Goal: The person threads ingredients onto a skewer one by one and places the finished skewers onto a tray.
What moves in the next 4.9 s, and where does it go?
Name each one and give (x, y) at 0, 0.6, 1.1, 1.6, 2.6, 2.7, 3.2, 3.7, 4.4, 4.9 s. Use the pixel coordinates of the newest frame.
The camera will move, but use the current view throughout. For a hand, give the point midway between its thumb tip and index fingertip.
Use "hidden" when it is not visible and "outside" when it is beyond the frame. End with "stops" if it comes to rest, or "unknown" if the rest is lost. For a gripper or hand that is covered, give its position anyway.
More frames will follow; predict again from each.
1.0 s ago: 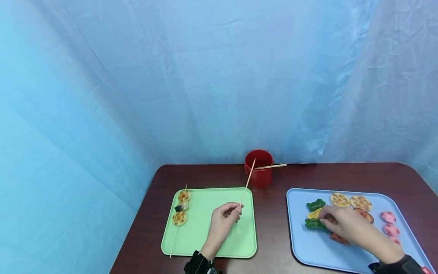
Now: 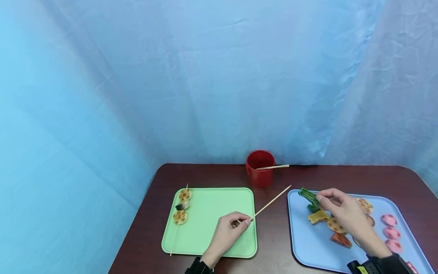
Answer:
bamboo skewer: (261, 211) (264, 220) (264, 221) (264, 220) (272, 217) (273, 217) (272, 214) (278, 214) (278, 211) (280, 204)
green pepper piece: (309, 196) (303, 194) (301, 195) (299, 195) (298, 194) (299, 193) (296, 191) (293, 194) (283, 202) (277, 209)
left hand: (252, 219) (256, 227) (256, 228) (257, 228) (265, 226) (266, 226) (267, 223) (272, 227) (276, 221) (278, 216)
right hand: (316, 195) (310, 192) (308, 193) (306, 193) (305, 190) (305, 187) (302, 185) (298, 188) (286, 196) (280, 203)

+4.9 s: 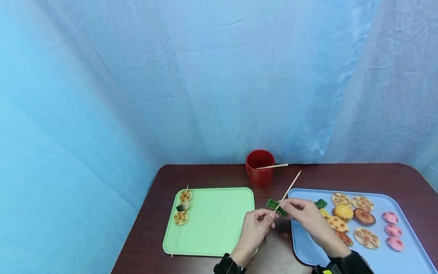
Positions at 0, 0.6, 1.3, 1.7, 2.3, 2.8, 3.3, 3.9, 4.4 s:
bamboo skewer: (280, 203) (272, 204) (263, 206) (261, 207) (261, 209) (260, 212) (263, 214) (269, 220) (268, 221)
green pepper piece: (277, 208) (269, 210) (259, 211) (258, 212) (258, 214) (257, 216) (260, 219) (267, 224) (266, 224)
yellow pepper piece: (324, 213) (324, 213) (324, 213) (317, 217) (314, 219) (308, 209) (305, 193) (297, 188) (294, 189)
left hand: (278, 215) (269, 216) (259, 217) (259, 218) (258, 220) (258, 221) (260, 224) (265, 231) (265, 230)
right hand: (280, 202) (299, 192) (322, 209) (321, 211) (319, 213) (316, 207) (311, 192) (306, 186) (302, 187)

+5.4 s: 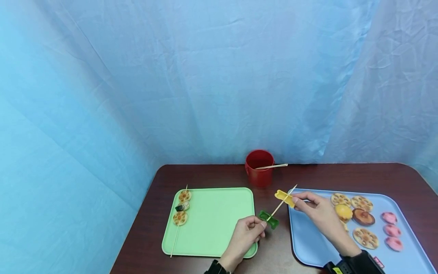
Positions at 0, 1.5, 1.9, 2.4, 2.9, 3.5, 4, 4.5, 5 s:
yellow pepper piece: (285, 199) (273, 210) (272, 210) (271, 211) (271, 211) (271, 211) (272, 211) (273, 213) (275, 215)
green pepper piece: (314, 207) (314, 207) (314, 207) (316, 206) (315, 206) (312, 204) (309, 198) (304, 194) (300, 186)
right hand: (292, 196) (300, 193) (313, 193) (317, 200) (318, 203) (317, 203) (314, 199) (309, 192) (305, 183)

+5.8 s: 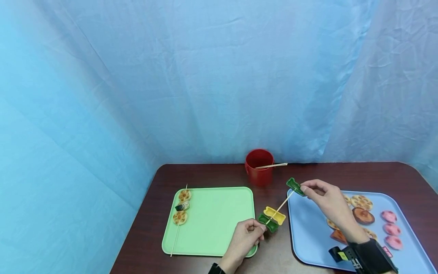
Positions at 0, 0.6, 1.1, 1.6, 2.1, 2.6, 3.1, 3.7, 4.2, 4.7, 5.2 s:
bamboo skewer: (271, 218) (272, 218) (273, 217) (273, 216) (265, 212) (240, 205) (219, 205) (198, 215) (194, 219) stops
green pepper piece: (268, 222) (269, 223) (270, 222) (270, 221) (262, 217) (236, 210) (217, 211) (198, 213) (195, 216) (196, 216) (190, 217)
yellow pepper piece: (274, 215) (275, 216) (276, 214) (276, 213) (268, 209) (242, 202) (220, 202) (200, 205) (196, 208) (196, 209) (192, 209)
green pepper piece: (296, 186) (295, 189) (290, 195) (284, 202) (272, 201) (247, 194) (223, 193) (201, 197) (197, 200) stops
left hand: (267, 229) (267, 230) (269, 228) (269, 228) (261, 224) (236, 215) (217, 217) (200, 220) (196, 221) (195, 219) (224, 199)
right hand: (302, 184) (301, 187) (296, 193) (289, 200) (290, 199) (295, 197) (296, 198) (295, 199) (296, 201) (297, 200) (300, 191)

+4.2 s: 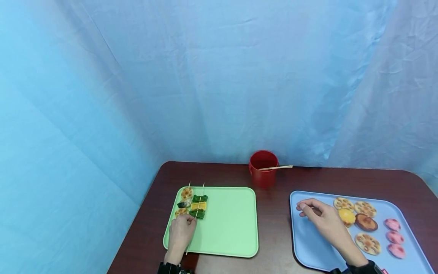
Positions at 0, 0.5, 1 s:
left hand: (198, 219) (197, 217) (227, 199)
right hand: (299, 204) (300, 203) (304, 195)

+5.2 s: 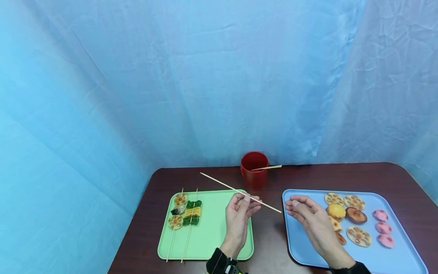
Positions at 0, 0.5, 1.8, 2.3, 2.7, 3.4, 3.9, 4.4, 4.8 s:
bamboo skewer: (241, 193) (243, 191) (248, 201) (249, 202) (249, 202) (253, 206) (257, 209) (261, 213) (263, 217)
orange-brown toy chicken wing: (340, 239) (340, 239) (333, 237) (334, 238) (331, 235) (318, 212) (311, 201) (303, 199) (299, 199)
left hand: (252, 195) (250, 200) (243, 209) (244, 210) (244, 210) (247, 213) (249, 216) (252, 220) (254, 223)
right hand: (291, 198) (313, 199) (333, 236) (329, 239) (329, 235) (318, 213) (312, 197) (305, 193) (302, 192)

